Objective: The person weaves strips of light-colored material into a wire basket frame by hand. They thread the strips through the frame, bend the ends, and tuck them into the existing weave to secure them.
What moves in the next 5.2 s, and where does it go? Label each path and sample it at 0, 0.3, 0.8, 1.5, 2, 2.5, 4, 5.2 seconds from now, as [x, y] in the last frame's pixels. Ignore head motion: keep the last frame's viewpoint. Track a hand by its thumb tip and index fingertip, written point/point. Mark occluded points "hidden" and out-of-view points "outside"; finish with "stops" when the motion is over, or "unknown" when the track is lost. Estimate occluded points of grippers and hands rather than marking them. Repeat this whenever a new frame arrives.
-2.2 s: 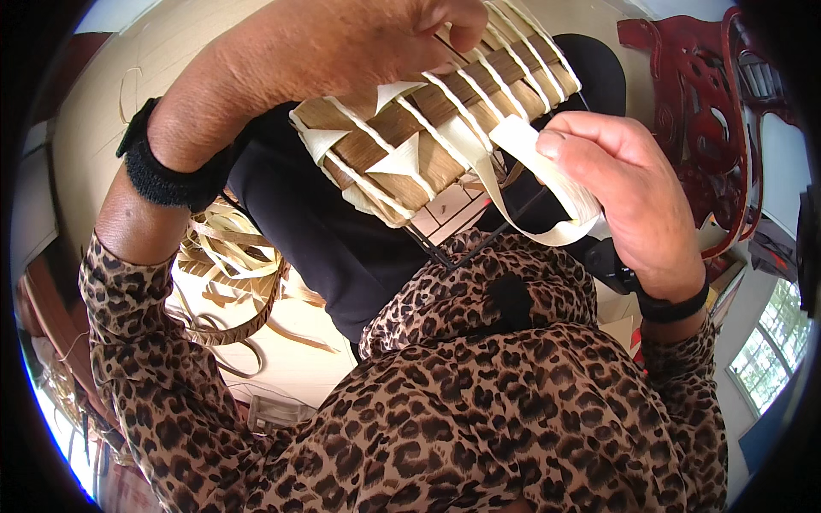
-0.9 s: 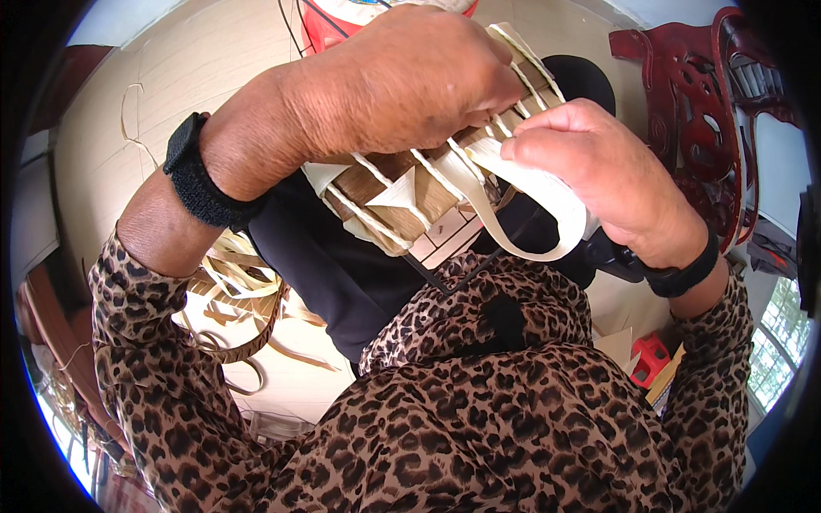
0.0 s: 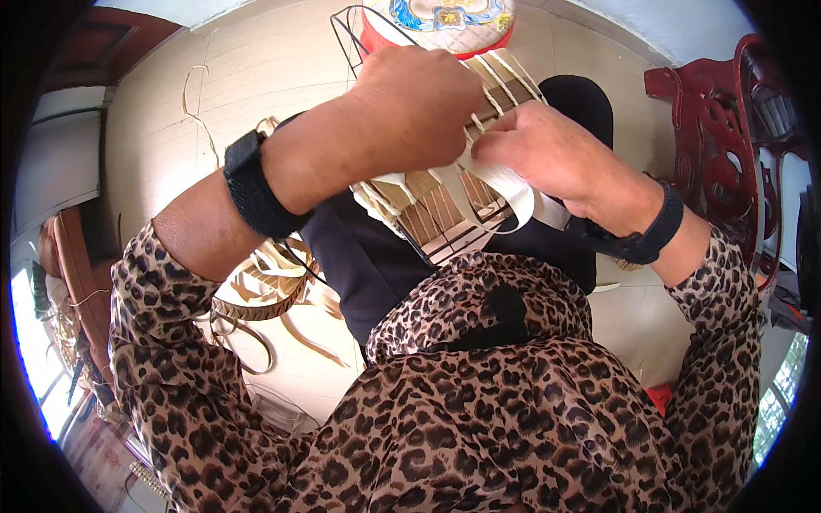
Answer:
wire basket with woven strips: [443, 154] [456, 155] [465, 154] [464, 157] [466, 158] [459, 147] [461, 145] [451, 149]
long cream weaving strip: [513, 195] [523, 171] [544, 172] [541, 206] [547, 227] [543, 218] [497, 174] [444, 77]
left hand: [448, 110]/[433, 102] [466, 109]/[455, 101] [483, 108]/[473, 88] [481, 116]/[456, 133] [489, 122]/[462, 150] [481, 119]/[467, 135] [445, 89]/[423, 90] [386, 17]/[378, 30]
right hand: [483, 134]/[489, 157] [490, 128]/[494, 145] [511, 132]/[522, 147] [524, 156]/[537, 180] [531, 174]/[561, 200] [528, 172]/[540, 176] [529, 146]/[540, 160] [517, 105]/[542, 119]

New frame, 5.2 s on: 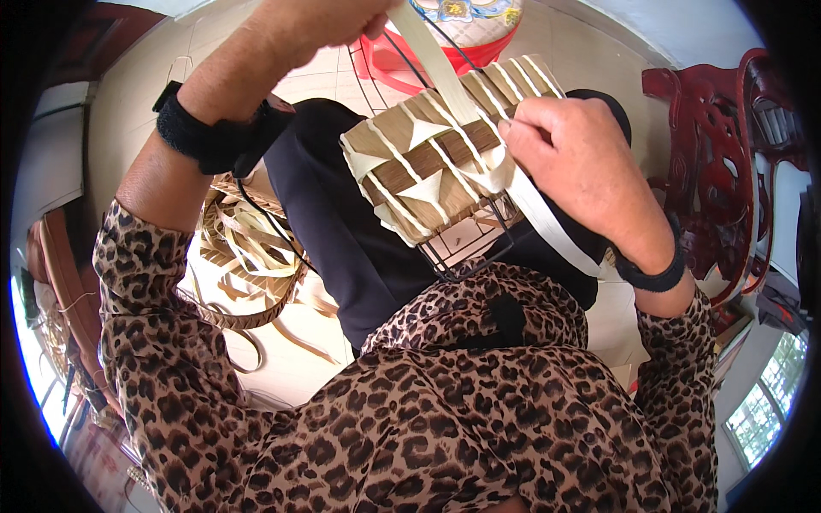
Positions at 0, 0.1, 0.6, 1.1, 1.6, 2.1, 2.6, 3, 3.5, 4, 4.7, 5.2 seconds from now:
wire basket with woven strips: [452, 156] [449, 157] [456, 169] [462, 163] [456, 166] [448, 164] [465, 167] stops
long cream weaving strip: [449, 83] [443, 79] [454, 74] [431, 81] [420, 79] [436, 70] [436, 80] [421, 80] [412, 69] [418, 49] [408, 47] [517, 94]
left hand: [398, 21]/[389, 33] [385, 1]/[377, 11] outside [470, 180]/[427, 90] [454, 172]/[419, 92] [429, 217]/[389, 83] [430, 215]/[430, 113] [415, 159]/[406, 100] [393, 26]/[397, 38] [393, 9]/[415, 24] [350, 3]/[342, 21] outside/[399, 14]
right hand: [520, 113]/[544, 128] [515, 93]/[532, 104] [447, 116]/[445, 111] [437, 99]/[459, 97] [425, 92]/[448, 87] [434, 70]/[439, 61] [437, 102]/[454, 89] [437, 103]/[445, 97] [440, 63]/[422, 72] [429, 51]/[422, 55] outside outside

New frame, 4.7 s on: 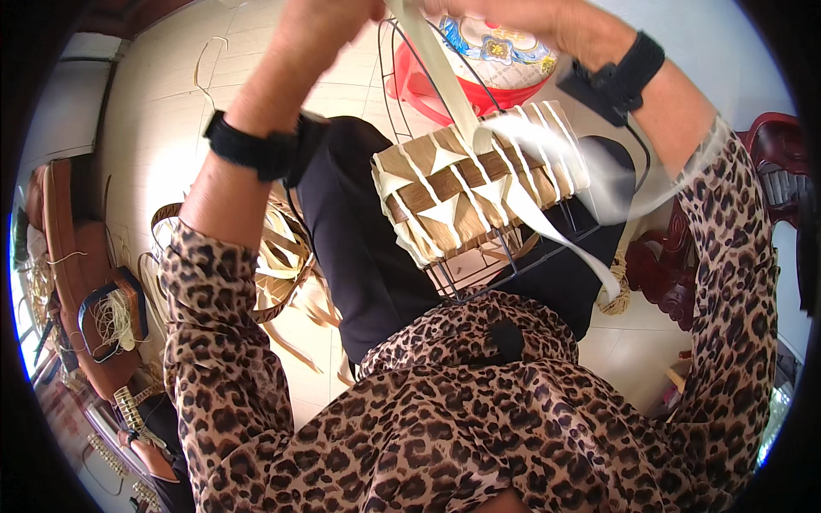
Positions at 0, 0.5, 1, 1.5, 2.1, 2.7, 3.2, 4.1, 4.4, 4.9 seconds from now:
long cream weaving strip: [443, 77] [531, 130] [542, 99] [426, 66] [476, 71] [591, 75] [630, 129] [515, 101] [514, 86] [502, 71]
left hand: [397, 28]/[386, 43] [440, 24]/[441, 46] [481, 49]/[475, 60] [414, 75]/[419, 70] [491, 62]/[495, 73] [480, 98]/[473, 95] [481, 90]/[487, 88] [481, 91]/[478, 92] [478, 85]/[492, 87] [463, 80]/[484, 84]
right hand: [419, 14]/[421, 27] outside outside [495, 89]/[465, 84] [505, 27]/outside [677, 125]/[674, 105] [735, 219]/[729, 208] [562, 111]/[553, 107] [563, 107]/[541, 85] [545, 72]/[532, 55]

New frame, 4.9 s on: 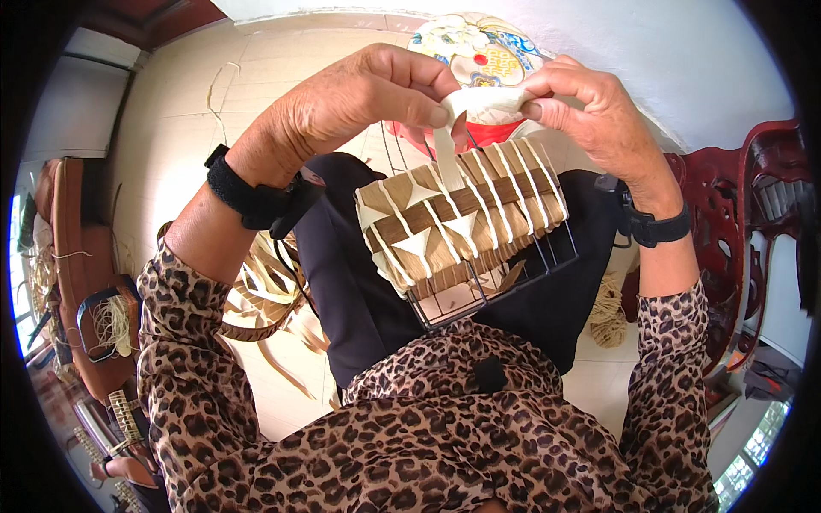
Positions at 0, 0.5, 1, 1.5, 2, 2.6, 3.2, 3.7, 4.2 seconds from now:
long cream weaving strip: [488, 103] [503, 105] [488, 138] [476, 156] [479, 115] [481, 109] [483, 126] [460, 129] [459, 138]
left hand: [446, 113]/[468, 117] [455, 86]/[470, 77] [475, 80]/[473, 96] [473, 92]/[466, 102] [471, 89]/[480, 103] [482, 161]/[477, 143] [478, 203]/[484, 198] [445, 124]/[435, 109] [448, 133]/[437, 100]
right hand: [533, 101]/[521, 84] [541, 99]/[543, 94] [507, 152]/[506, 172] [515, 180]/[506, 170] [516, 134]/[506, 128] [505, 155]/[499, 143] [495, 137]/[512, 170] [469, 124]/[470, 131] [472, 146]/[483, 154]

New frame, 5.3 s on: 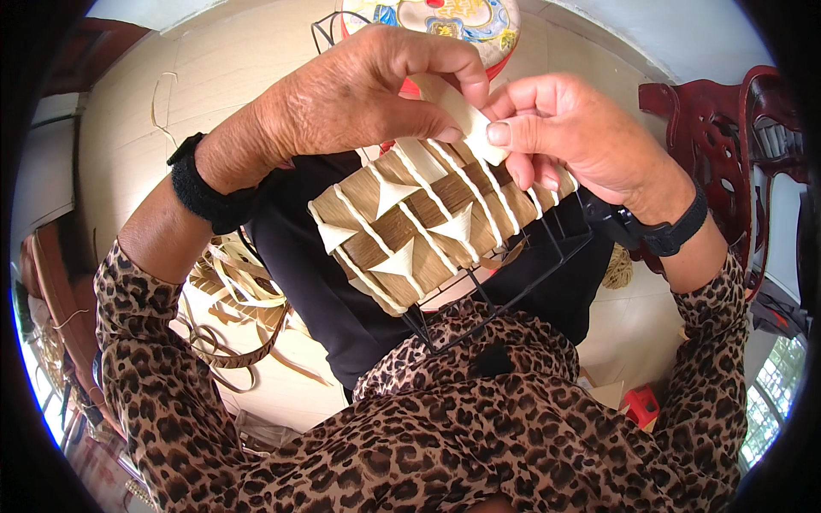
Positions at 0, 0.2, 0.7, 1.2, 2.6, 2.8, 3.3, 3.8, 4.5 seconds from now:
wire basket with woven strips: [443, 224] [443, 224] [437, 212] [438, 209] [426, 210] [425, 206] [425, 207] [419, 196] [421, 158]
long cream weaving strip: [471, 123] [465, 118] [459, 130] [456, 135] [436, 166] [434, 162] [482, 187] [474, 177] [460, 169]
left hand: [454, 130]/[475, 96] [459, 125]/[479, 98] [454, 127]/[463, 107] [444, 127]/[450, 111] [479, 150]/[481, 140] [466, 174]/[470, 162] [469, 143]/[493, 131] [462, 118]/[496, 99] [479, 246]/[504, 199]
right hand: [496, 119]/[484, 130] [498, 101]/[475, 111] [519, 185]/[538, 190] [526, 174]/[535, 178] [515, 166]/[527, 168] [515, 163]/[521, 161] [513, 180]/[508, 166] [511, 180]/[514, 173] [543, 251]/[548, 239]

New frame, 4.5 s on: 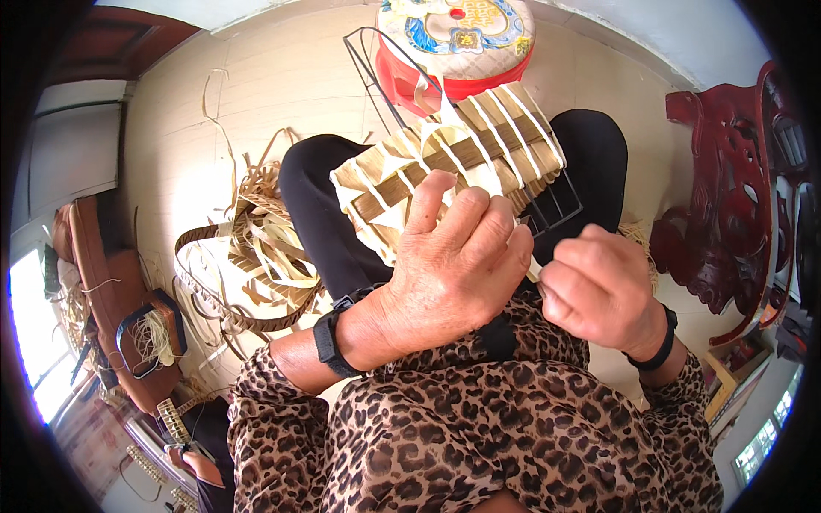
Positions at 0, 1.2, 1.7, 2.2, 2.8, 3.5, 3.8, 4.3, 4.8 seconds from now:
wire basket with woven strips: [452, 167] [449, 174] [450, 178] [457, 183] [460, 185] [459, 166] [458, 161] [455, 158] [462, 164]
long cream weaving strip: [488, 182] [504, 194] [502, 201] [509, 196] [511, 200] [504, 191] [498, 182] [497, 185] [523, 212]
left hand: [498, 253]/[525, 217] [452, 164]/[433, 95] [456, 171]/[430, 97] [460, 168]/[424, 77] [458, 167]/[431, 84] [453, 151]/[439, 112] [445, 154]/[444, 117] [444, 150]/[443, 113] [497, 194]/[516, 169]
right hand: [555, 267]/[559, 261] [485, 127]/[473, 104] [544, 174]/[514, 158] [451, 110]/[445, 104] [442, 104]/[444, 100] [521, 211]/[502, 178] [525, 207]/[512, 188] [525, 226]/[514, 204] [536, 218]/[552, 199]

